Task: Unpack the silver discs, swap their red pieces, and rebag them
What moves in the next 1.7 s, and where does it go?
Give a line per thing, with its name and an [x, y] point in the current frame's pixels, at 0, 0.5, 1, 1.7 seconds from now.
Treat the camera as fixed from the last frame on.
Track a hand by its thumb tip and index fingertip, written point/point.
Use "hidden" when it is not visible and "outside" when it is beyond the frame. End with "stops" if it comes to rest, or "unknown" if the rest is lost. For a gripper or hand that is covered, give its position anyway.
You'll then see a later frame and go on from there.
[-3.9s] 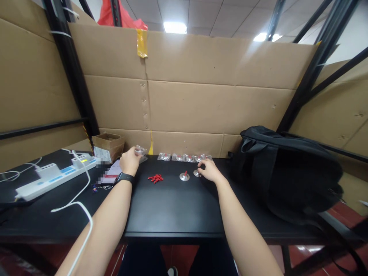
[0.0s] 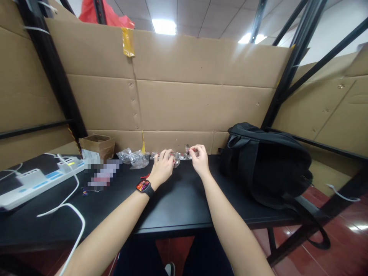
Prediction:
silver disc with red piece: [176, 160] [167, 156] stops
silver disc with red piece: [187, 150] [181, 159] [174, 156] [176, 157]
left hand: [173, 162]/[176, 160] [165, 154]/[166, 155] [170, 156]/[170, 157] [172, 157]/[172, 158]
right hand: [191, 151]/[189, 151] [186, 159]/[184, 161] [177, 156]/[177, 157] [177, 156]/[177, 157]

